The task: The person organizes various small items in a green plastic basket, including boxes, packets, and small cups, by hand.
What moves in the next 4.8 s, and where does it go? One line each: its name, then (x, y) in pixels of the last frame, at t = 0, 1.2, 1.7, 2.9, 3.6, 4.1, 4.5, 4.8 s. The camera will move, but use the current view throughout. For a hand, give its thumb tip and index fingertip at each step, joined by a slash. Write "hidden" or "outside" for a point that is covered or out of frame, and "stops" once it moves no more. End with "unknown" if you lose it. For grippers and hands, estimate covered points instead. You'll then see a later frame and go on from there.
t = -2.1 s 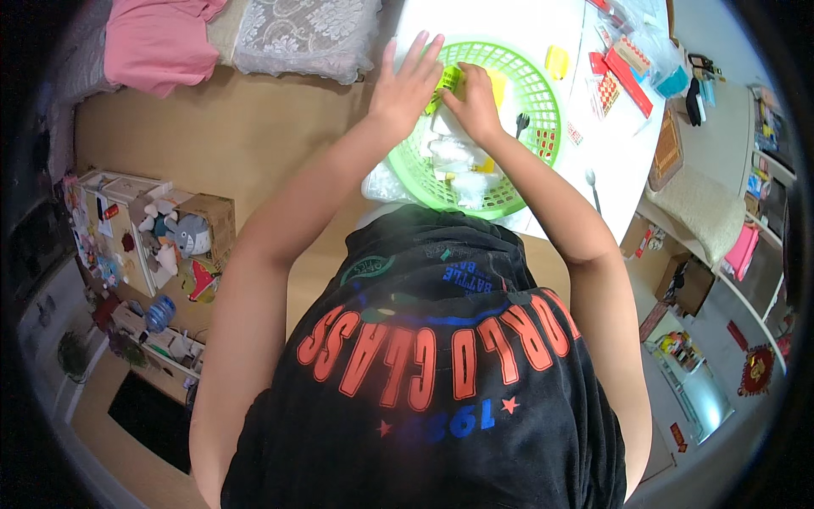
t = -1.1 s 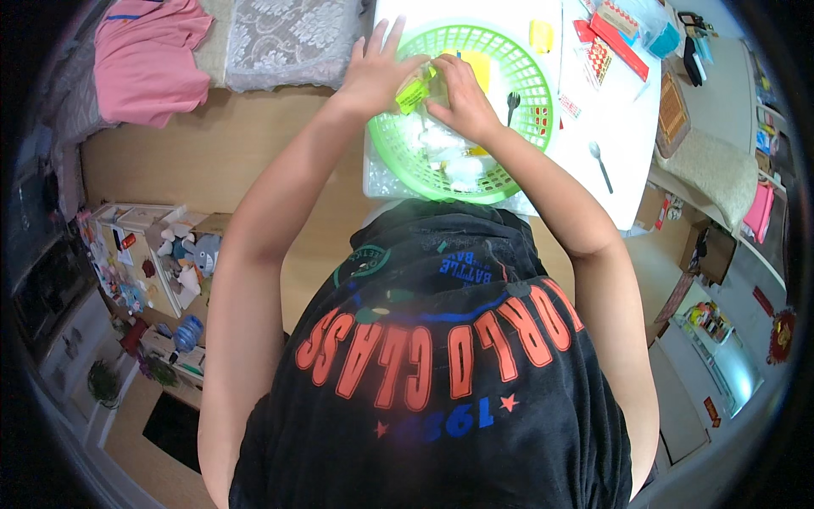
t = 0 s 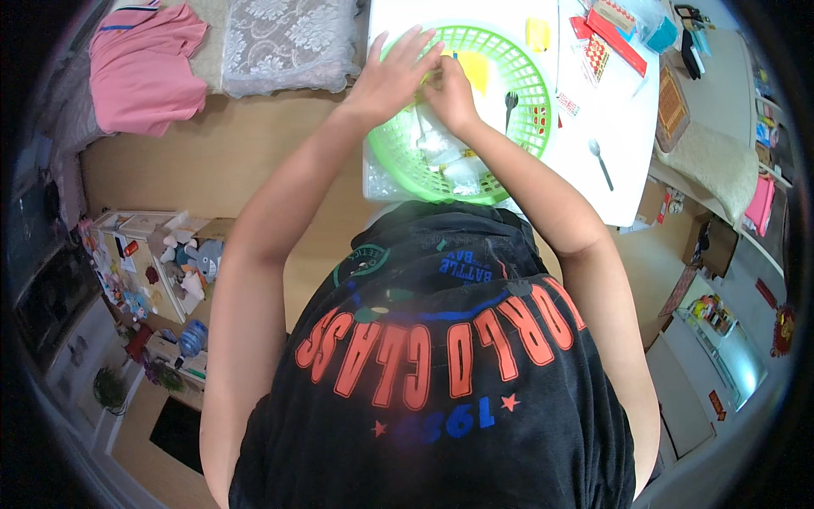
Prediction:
bunch of clear plastic bags: (445, 153) (445, 153) (445, 153) (453, 120) (449, 138) (448, 171) (459, 164) (461, 156)
left hand: (415, 91)/(445, 49) (409, 92)/(415, 87) (405, 96)/(416, 81) (464, 101)/(462, 70) (436, 142)/(439, 125) (439, 179)/(446, 153) (457, 163)/(449, 137) (454, 161)/(446, 132)
right hand: (424, 84)/(431, 65) (536, 114)/(547, 93) (530, 125)/(541, 107) (475, 121)/(474, 108) (487, 116)/(480, 106) (480, 160)/(463, 148) (476, 157)/(463, 138) (479, 144)/(471, 122)

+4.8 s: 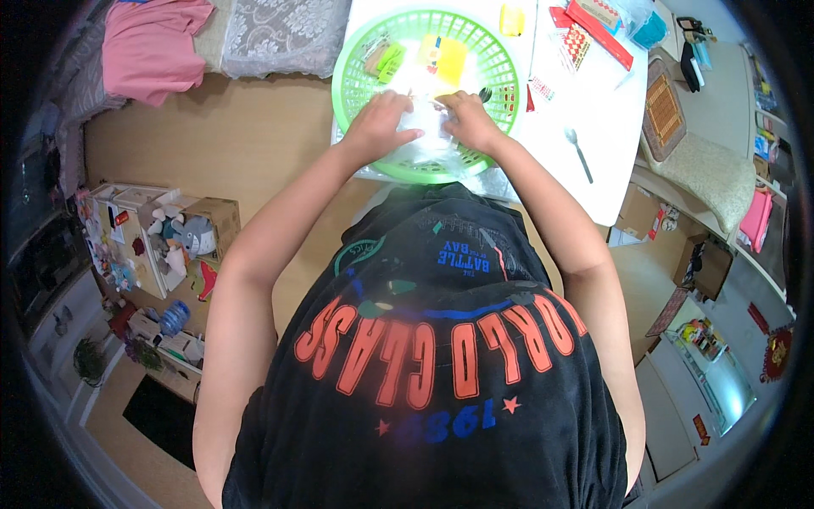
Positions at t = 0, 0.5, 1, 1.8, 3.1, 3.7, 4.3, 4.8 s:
bunch of clear plastic bags: (427, 135) (425, 129) (433, 114) (434, 117) (420, 109) (423, 110) (430, 114) (432, 127)
left hand: (417, 136)/(410, 107) (412, 132)/(401, 105) (429, 109)/(430, 99) (427, 109)/(428, 98) (390, 103)/(384, 106) (409, 100)/(422, 99) (431, 123)/(442, 102) (429, 128)/(442, 122)
right hand: (447, 124)/(441, 102) (447, 140)/(442, 130) (464, 119)/(457, 101) (460, 113)/(451, 101) (464, 114)/(462, 100) (470, 133)/(453, 116) (465, 124)/(466, 109) (460, 127)/(453, 111)

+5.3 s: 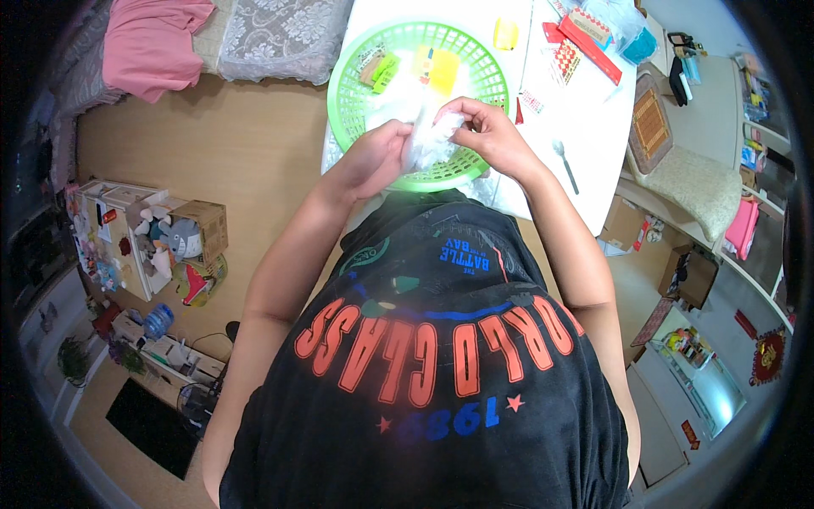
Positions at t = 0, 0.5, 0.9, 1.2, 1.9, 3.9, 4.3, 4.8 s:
bunch of clear plastic bags: (425, 132) (419, 77) (431, 109) (428, 115) (402, 97) (392, 114) (380, 120) (375, 111)
left hand: (412, 121)/(443, 121) (407, 91)/(405, 77) (402, 114)/(400, 91) (397, 127)/(395, 110) (405, 115)/(406, 103) (388, 144)/(382, 130) (388, 137)/(369, 116) (378, 130)/(371, 109)
right hand: (451, 137)/(441, 126) (424, 97)/(413, 80) (477, 93)/(471, 89) (475, 113)/(466, 106) (421, 92)/(405, 77) (407, 125)/(386, 103) (387, 114)/(375, 106) (393, 116)/(382, 95)

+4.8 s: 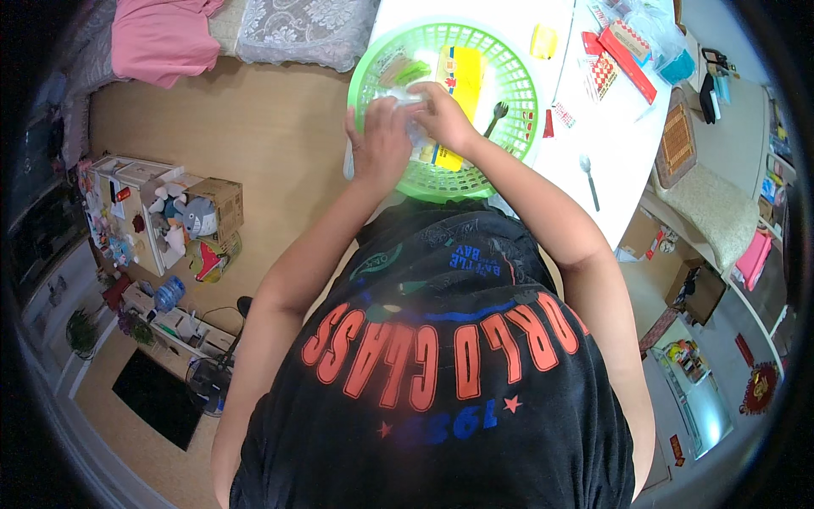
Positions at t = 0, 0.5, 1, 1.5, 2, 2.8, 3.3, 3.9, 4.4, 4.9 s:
small yellow packet: (543, 42) (543, 42) (543, 42) (535, 42) (500, 60) (421, 117) (419, 110) (428, 123) stops
red checkered paper packet: (603, 75) (603, 75) (603, 75) (603, 75) (603, 75) (603, 75) (596, 76) (586, 91) (533, 95) (494, 107)
left hand: (404, 132)/(398, 111) (401, 143)/(401, 131) (397, 139)/(405, 104) (407, 142)/(409, 105) (404, 141)/(400, 115) (416, 131)/(410, 108) (413, 125)/(410, 114) (420, 130)/(414, 113) (503, 115)/(502, 104) (496, 116)/(496, 103)
right hand: (421, 118)/(410, 95) (443, 144)/(424, 116) (447, 157)/(452, 116) (524, 48)/(539, 35) (485, 71)/(504, 59) (573, 82)/(568, 72) (585, 76)/(600, 88) (597, 94)/(593, 81) (548, 98)/(536, 92) (632, 55)/(635, 52)

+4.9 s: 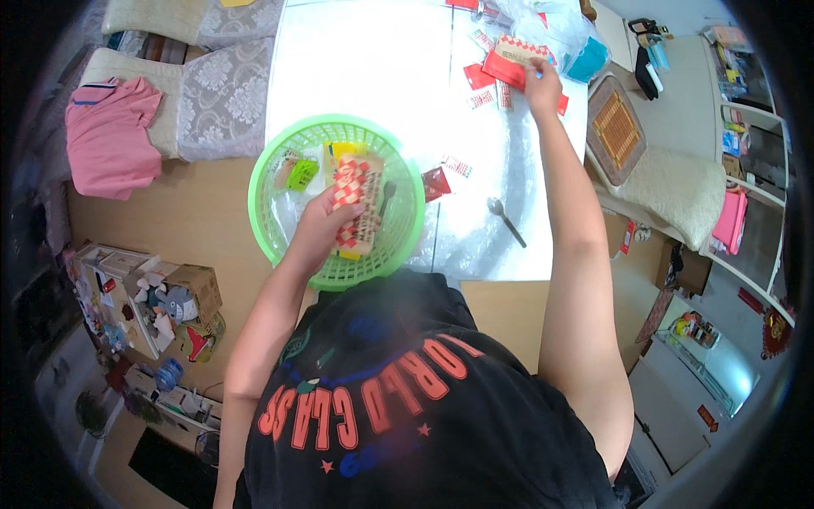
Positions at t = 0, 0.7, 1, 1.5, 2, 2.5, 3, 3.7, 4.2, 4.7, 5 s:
red checkered paper packet: (356, 201) (387, 181) (414, 180) (436, 162) (467, 174) (459, 172) (455, 174) (496, 340) (474, 407) (453, 395) (429, 367)
red checkered paper packet: (523, 52) (523, 52) (523, 52) (512, 71) (478, 164) (469, 178) (467, 184) (500, 366) (473, 425) (453, 399) (425, 366)
blue and white sachet: (544, 59) (544, 59) (544, 59) (544, 59) (544, 59) (530, 73) (518, 145) (484, 355) (451, 430) (436, 361) (402, 331)
clear plastic wrapper: (539, 53) (559, 85) (497, 157) hidden hidden hidden hidden hidden hidden hidden hidden
left hand: (362, 208)/(367, 190) (386, 184)/(393, 185) (415, 188)/(418, 184) (427, 184)/(421, 161) (434, 158)/(453, 165) (440, 188)/(423, 154) (427, 205)/(444, 204) (471, 337)/(465, 326) (462, 391)/(455, 386) (440, 388)/(459, 371) (419, 364)/(426, 351)
right hand: (528, 66)/(532, 61) (578, 103)/(580, 92) (514, 173)/(523, 163) (518, 82)/(523, 77) (482, 200)/(474, 183) (527, 76)/(541, 65) (506, 160)/(521, 126) (470, 352)/(469, 336) (445, 420)/(455, 427) (429, 360)/(431, 360) (404, 330)/(399, 329)

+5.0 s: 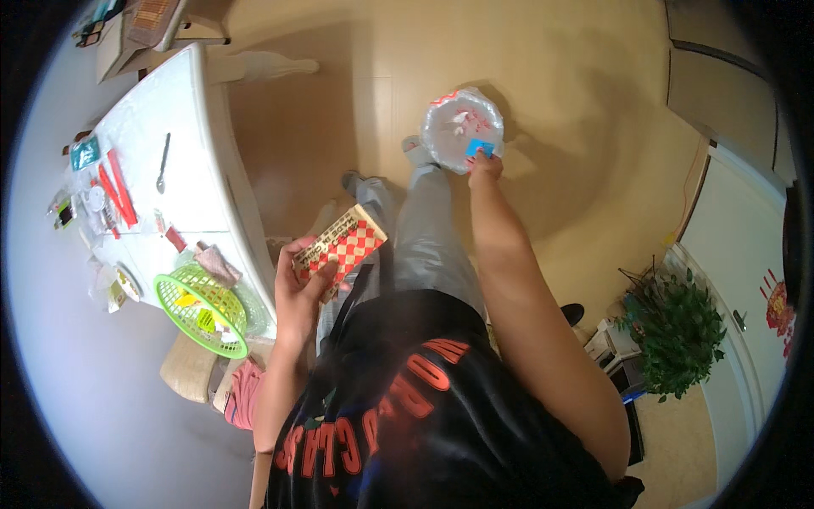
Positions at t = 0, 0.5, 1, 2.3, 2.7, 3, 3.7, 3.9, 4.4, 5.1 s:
red checkered paper packet: (338, 246) (308, 256) (187, 358) (157, 350) (195, 355) (208, 339) (205, 288) (210, 295) (205, 302) (209, 302)
red checkered paper packet: (341, 248) (307, 263) (185, 363) (192, 377) (195, 358) (208, 340) (205, 289) (210, 295) (205, 302) (209, 302)
blue and white sachet: (480, 149) (441, 131) hidden hidden hidden hidden hidden hidden hidden hidden
left hand: (329, 264)/(315, 244) (298, 294)/(264, 261) (172, 380)/(181, 357) (201, 394)/(199, 381) (207, 365)/(207, 358) (213, 337)/(211, 327) (251, 300)/(230, 303) (243, 303)/(227, 303) (212, 279)/(198, 291) (219, 288)/(202, 292)
right hand: (479, 145)/(482, 149) (437, 140)/(428, 144) (183, 337)/(174, 310) (156, 341)/(164, 341) (190, 347)/(192, 342) (202, 333)/(205, 328) (200, 285)/(197, 282) (206, 290)/(203, 287) (166, 281)/(163, 283) (138, 183)/(132, 197)

